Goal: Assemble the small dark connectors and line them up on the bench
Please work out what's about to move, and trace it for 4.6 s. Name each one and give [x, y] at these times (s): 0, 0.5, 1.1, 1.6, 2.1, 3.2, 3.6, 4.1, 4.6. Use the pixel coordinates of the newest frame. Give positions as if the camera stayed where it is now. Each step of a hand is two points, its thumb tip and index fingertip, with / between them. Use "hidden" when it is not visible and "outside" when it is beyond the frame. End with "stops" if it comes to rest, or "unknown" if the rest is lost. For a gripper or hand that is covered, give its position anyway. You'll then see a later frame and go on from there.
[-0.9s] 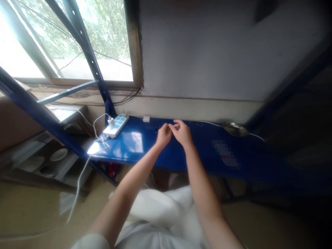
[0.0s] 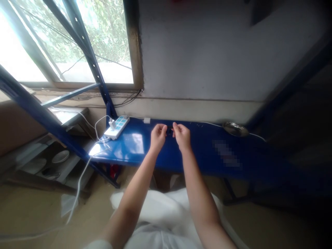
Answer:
small dark connector: [170, 129] [169, 130] [166, 130] [169, 130] [167, 130] [182, 130] [182, 131] [185, 131] [185, 131]
left hand: [167, 126]/[166, 128] [165, 124]/[164, 134] [162, 126]/[161, 135] [167, 131]/[166, 136] [167, 130]/[167, 134] [157, 135]/[159, 137] [155, 136]/[157, 139] [157, 138]/[158, 141] [157, 138]/[159, 142]
right hand: [174, 122]/[174, 132] [173, 123]/[173, 132] [171, 126]/[171, 133] [173, 128]/[173, 131] [167, 134]/[168, 136] [182, 131]/[183, 132] [183, 131]/[183, 131] [185, 132]/[184, 131] [187, 132]/[187, 130]

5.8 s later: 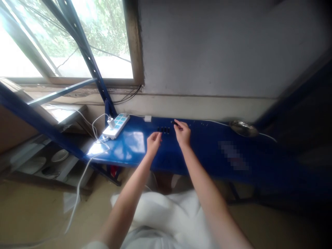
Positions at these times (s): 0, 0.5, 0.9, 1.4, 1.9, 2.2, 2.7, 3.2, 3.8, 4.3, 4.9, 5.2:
small dark connector: [175, 122] [170, 125] [170, 129] [171, 128] [175, 122] [166, 128] [168, 128] [170, 129] [187, 131] stops
left hand: [161, 134]/[162, 134] [170, 129]/[168, 124] [169, 130]/[166, 127] [168, 129]/[166, 131] [163, 126]/[161, 130] [166, 128]/[165, 129] [168, 129]/[168, 130] [168, 129]/[169, 127] [162, 139]/[163, 141] [161, 139]/[163, 143] stops
right hand: [176, 125]/[174, 120] [175, 126]/[170, 121] [178, 123]/[174, 127] [175, 122]/[176, 132] [180, 122]/[179, 127] [169, 130]/[169, 132] [167, 132]/[168, 132] [170, 132]/[171, 132] [187, 133]/[186, 134] [185, 132]/[185, 132] [188, 133]/[188, 133] [188, 132]/[189, 133]

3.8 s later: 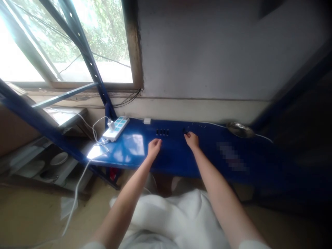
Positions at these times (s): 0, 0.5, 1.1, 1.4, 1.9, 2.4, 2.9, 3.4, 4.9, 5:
left hand: [161, 141]/[162, 143] [161, 141]/[162, 145] [161, 142]/[162, 146] [161, 142]/[162, 146] [160, 142]/[162, 146] [160, 142]/[162, 146] [160, 142]/[162, 146] [164, 140]/[164, 141] [167, 136]/[167, 135] [166, 135]/[166, 134]
right hand: [185, 135]/[185, 136] [184, 134]/[184, 134] [187, 135]/[187, 135] [186, 134]/[188, 135] [187, 136]/[189, 135] [168, 137]/[170, 131] [167, 135]/[167, 134] [169, 128]/[168, 125] [174, 134]/[172, 133] [170, 136]/[168, 135]

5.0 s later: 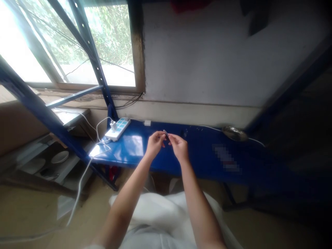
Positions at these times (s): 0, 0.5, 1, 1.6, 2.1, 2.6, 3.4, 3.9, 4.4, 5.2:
small dark connector: [167, 134] [166, 133] [166, 134] [178, 132] [184, 137] stops
left hand: [166, 135]/[165, 135] [164, 134]/[165, 131] [163, 138]/[164, 134] [162, 141]/[162, 136] [160, 148]/[161, 146] [160, 149]/[161, 148] [160, 150]/[162, 149] [161, 142]/[161, 135] [167, 139]/[163, 128] [168, 126]/[167, 133]
right hand: [170, 136]/[168, 135] [166, 137]/[165, 137] [166, 136]/[165, 136] [176, 132]/[176, 134] [184, 139]/[184, 139] [182, 138]/[182, 138] [185, 139]/[185, 139] [185, 141]/[187, 139] [179, 138]/[179, 136] [176, 133]/[175, 136]

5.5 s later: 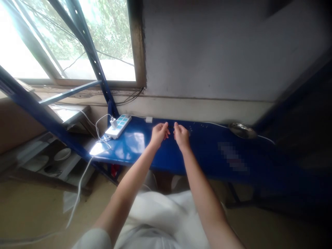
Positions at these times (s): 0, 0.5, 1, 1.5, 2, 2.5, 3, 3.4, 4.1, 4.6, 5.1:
small dark connector: [171, 127] [164, 125] [163, 127] [166, 127] [164, 125] [169, 124] [182, 126] [187, 136] stops
left hand: [168, 122]/[167, 129] [161, 122]/[161, 130] [158, 122]/[158, 130] [156, 122]/[155, 129] [165, 124]/[164, 128] [167, 124]/[169, 125] [160, 134]/[162, 134] [159, 140]/[161, 140] [159, 141]/[160, 142] [159, 141]/[161, 142] [160, 142]/[160, 137]
right hand: [175, 122]/[176, 133] [168, 123]/[172, 132] [167, 126]/[168, 128] [170, 129]/[168, 129] [166, 128]/[165, 129] [164, 129]/[166, 130] [180, 127]/[182, 129] [186, 138]/[187, 139] [185, 138]/[185, 138] [189, 138]/[189, 139] [189, 138]/[189, 138]

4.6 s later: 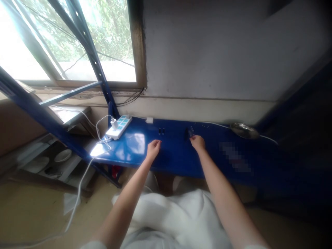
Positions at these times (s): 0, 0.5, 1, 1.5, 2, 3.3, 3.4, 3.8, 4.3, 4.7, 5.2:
small dark connector: [163, 131] [163, 131] [166, 130] [168, 127] [172, 124] [165, 125] [165, 125] [166, 126] [169, 127] [175, 128] [188, 139]
left hand: [160, 142]/[162, 143] [161, 142]/[161, 138] [168, 138]/[163, 127] [164, 134]/[165, 129] [168, 120]/[168, 128] [160, 121]/[158, 131] [161, 121]/[158, 131] [161, 121]/[160, 130] [168, 123]/[167, 125] [180, 128]/[177, 129] [188, 140]/[186, 141]
right hand: [191, 139]/[191, 139] [190, 139]/[191, 139] [191, 139]/[192, 140] [180, 137]/[179, 137] [179, 122]/[178, 133] [170, 125]/[172, 132] [171, 126]/[171, 131] [172, 128]/[172, 127] [175, 130]/[174, 130] [194, 133]/[195, 134] [192, 141]/[192, 142]

